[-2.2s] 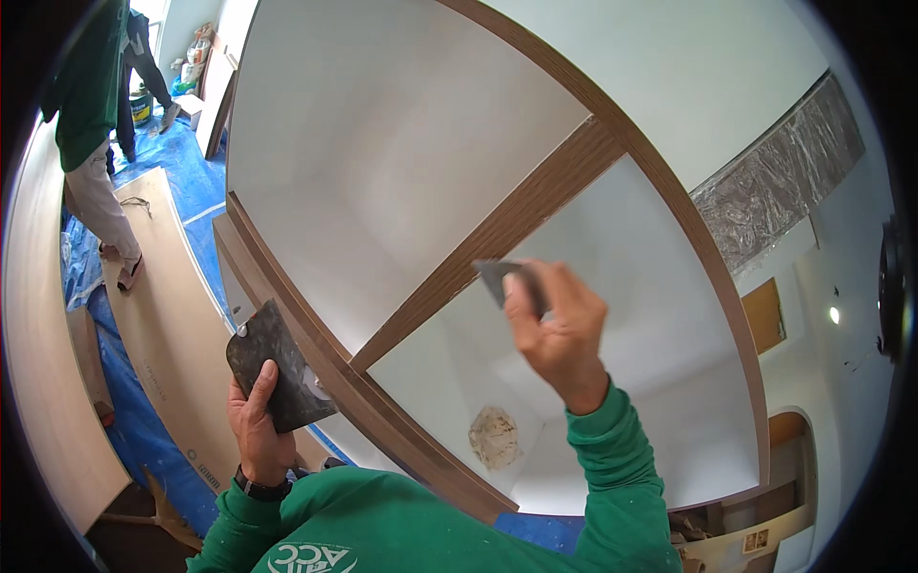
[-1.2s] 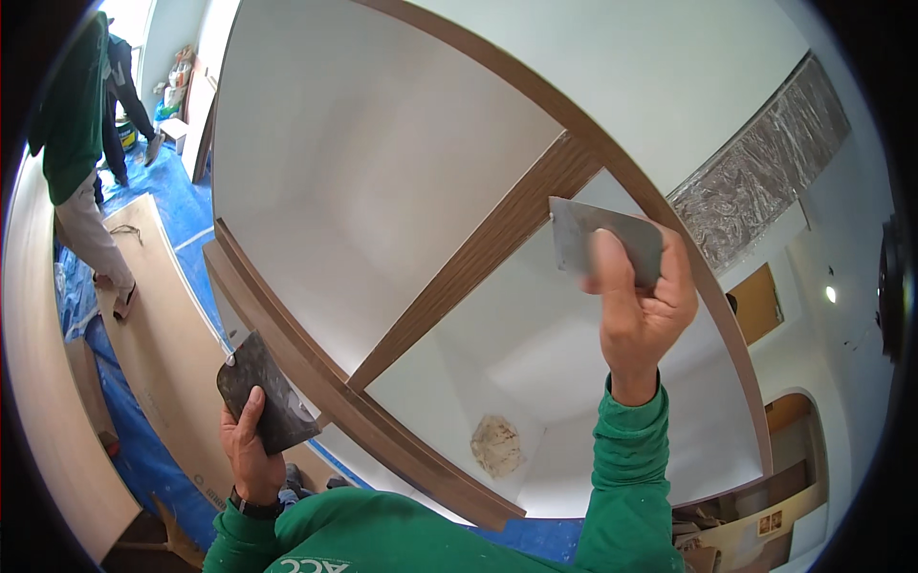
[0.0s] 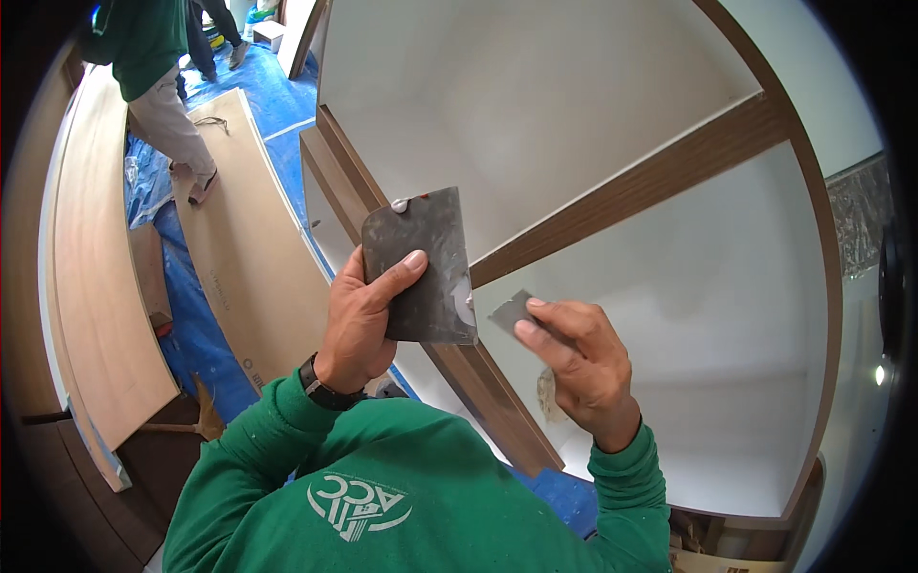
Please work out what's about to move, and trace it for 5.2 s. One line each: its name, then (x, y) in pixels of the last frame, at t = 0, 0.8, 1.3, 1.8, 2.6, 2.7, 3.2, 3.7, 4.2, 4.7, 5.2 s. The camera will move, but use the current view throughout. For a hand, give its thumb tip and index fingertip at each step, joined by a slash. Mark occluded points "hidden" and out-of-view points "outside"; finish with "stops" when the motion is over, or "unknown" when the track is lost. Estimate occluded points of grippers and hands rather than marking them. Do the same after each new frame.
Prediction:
small grey putty scraper: (522, 319) (531, 347) (613, 294) (615, 254) (615, 238) (610, 234) (604, 247) (598, 248) (590, 243) (584, 247) (586, 256)
wide dark putty scraper: (422, 268) (347, 258) (356, 367) (396, 409) stops
left hand: (417, 255)/(413, 235) (330, 242)/(334, 231) (335, 353)/(347, 369) (376, 405)/(376, 414) stops
right hand: (538, 346)/(525, 326) (542, 370)/(538, 344) (615, 313)/(614, 300) (603, 271)/(586, 264) (605, 258)/(589, 245) (604, 254)/(587, 240) (596, 267)/(581, 253) (590, 269)/(577, 255) (584, 260)/(572, 249) (579, 259)/(566, 251) (576, 268)/(565, 260)

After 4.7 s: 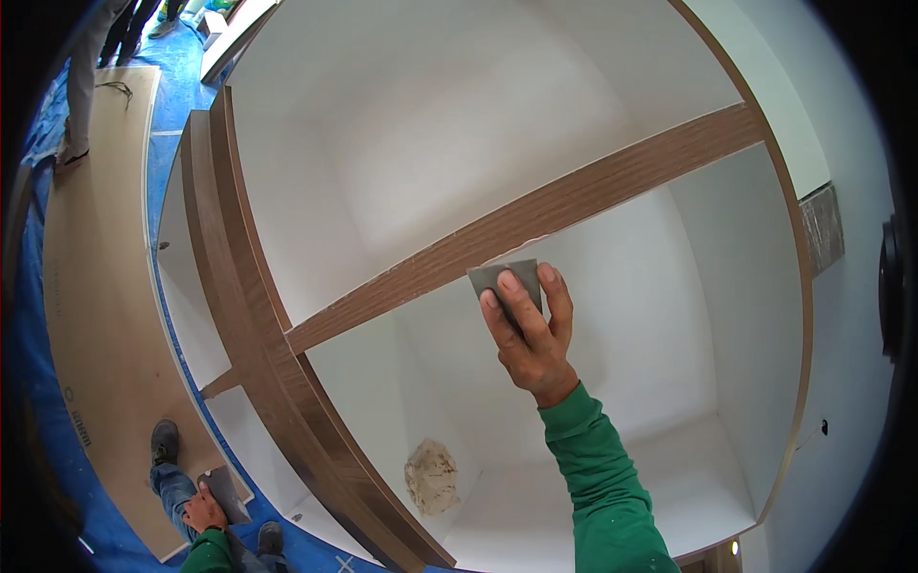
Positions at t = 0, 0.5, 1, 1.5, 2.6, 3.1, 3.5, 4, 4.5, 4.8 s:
small grey putty scraper: (508, 294) (505, 307) (495, 314) (491, 317) (638, 255) (474, 324) (586, 321) (565, 281) (551, 299) (619, 282)
right hand: (495, 311)/(486, 295) (487, 324)/(479, 310) (481, 329)/(471, 320) (480, 330)/(471, 324) (649, 248)/(653, 236) (474, 320)/(480, 305) (575, 325)/(590, 313) (545, 305)/(538, 286) (532, 323)/(526, 301) (625, 286)/(628, 268)

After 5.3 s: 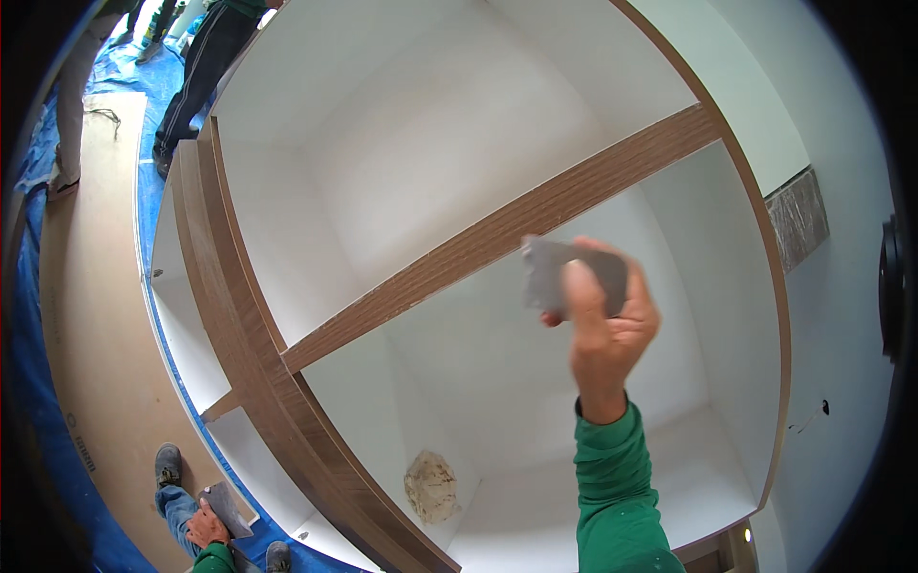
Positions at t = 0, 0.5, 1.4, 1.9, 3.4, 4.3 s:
small grey putty scraper: (572, 276) (446, 324) (441, 347) (443, 334) (429, 338) (423, 342)
left hand: (205, 507)/(201, 506) (201, 503)/(205, 516) (203, 514)/(203, 521) (207, 519)/(207, 526) stops
right hand: (578, 266)/(576, 245) (447, 318)/(449, 298) (433, 367)/(420, 358) (427, 357)/(411, 345) (408, 356)/(397, 350) (403, 360)/(395, 356)

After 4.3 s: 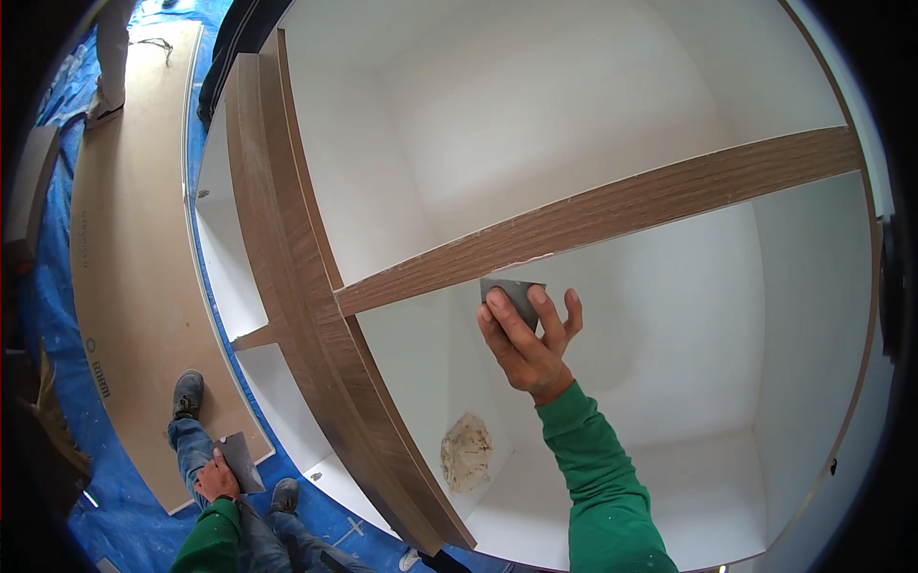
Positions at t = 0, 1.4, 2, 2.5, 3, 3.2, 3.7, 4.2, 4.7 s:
small grey putty scraper: (512, 304) (587, 287) (540, 304) (641, 274) (532, 314) (583, 304) (362, 386) (279, 320) (344, 339)
wide dark putty scraper: (238, 464) (238, 461) (236, 460) (236, 461) (235, 460) (235, 459) (212, 374) (200, 265) (213, 281)
right hand: (484, 321)/(478, 316) (593, 278)/(598, 259) (543, 298)/(553, 279) (654, 276)/(658, 260) (533, 316)/(540, 299) (585, 313)/(594, 294) (377, 405)/(365, 379) (282, 368)/(253, 323) (357, 388)/(350, 326)

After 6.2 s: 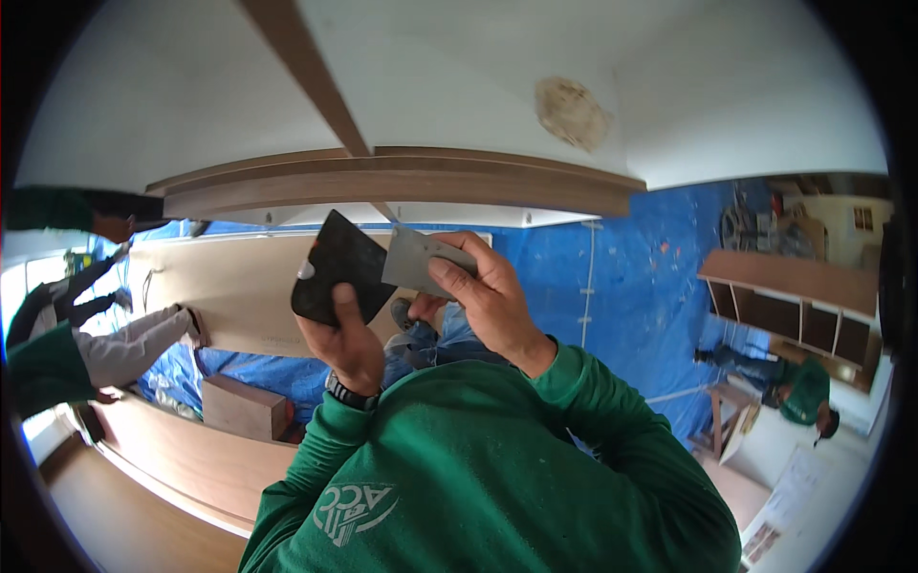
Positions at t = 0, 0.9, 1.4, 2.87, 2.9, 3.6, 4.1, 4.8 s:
small grey putty scraper: (426, 264) (386, 61) (352, 53) (336, 52) (334, 51) (354, 63) (330, 206) (220, 241)
wide dark putty scraper: (344, 272) (300, 357) (318, 436) (300, 407) (302, 409) (292, 365) (249, 222) (126, 227)
left hand: (337, 285)/(323, 261) (277, 363)/(285, 360) (298, 438)/(311, 445) (285, 403)/(293, 407) (288, 404)/(297, 409) (277, 368)/(280, 357) (226, 227)/(229, 204) (128, 242)/(130, 208)
right hand: (440, 263)/(425, 245) (391, 71)/(376, 43) (362, 71)/(353, 37) (346, 78)/(337, 50) (341, 82)/(333, 53) (384, 76)/(367, 59) (361, 237)/(327, 188) (221, 248)/(228, 206)

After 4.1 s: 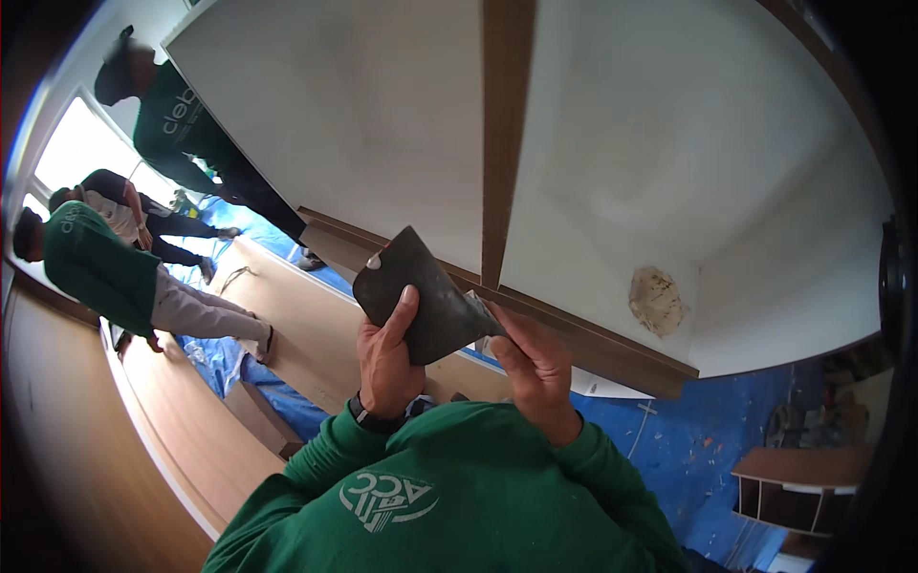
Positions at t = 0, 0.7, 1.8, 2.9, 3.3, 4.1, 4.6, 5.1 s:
small grey putty scraper: (486, 315) (393, 296) (434, 129) (511, 20) (506, 28) (423, 225) (457, 276) (497, 253)
wide dark putty scraper: (420, 297) (321, 237) (404, 221) (429, 228) (429, 230) (428, 223) (434, 220) hidden
left hand: (406, 291)/(410, 276) (320, 249)/(330, 227) (400, 196)/(404, 213) (421, 203)/(420, 217) (420, 203)/(420, 217) (421, 197)/(427, 207) (424, 196)/(423, 209) (427, 187)/(428, 199)
right hand: (495, 342)/(490, 304) (397, 301)/(409, 278) (440, 166)/(402, 113) (480, 75)/(499, 41) (481, 68)/(498, 46) (402, 268)/(403, 244) (460, 293)/(455, 281) (498, 249)/(498, 250)

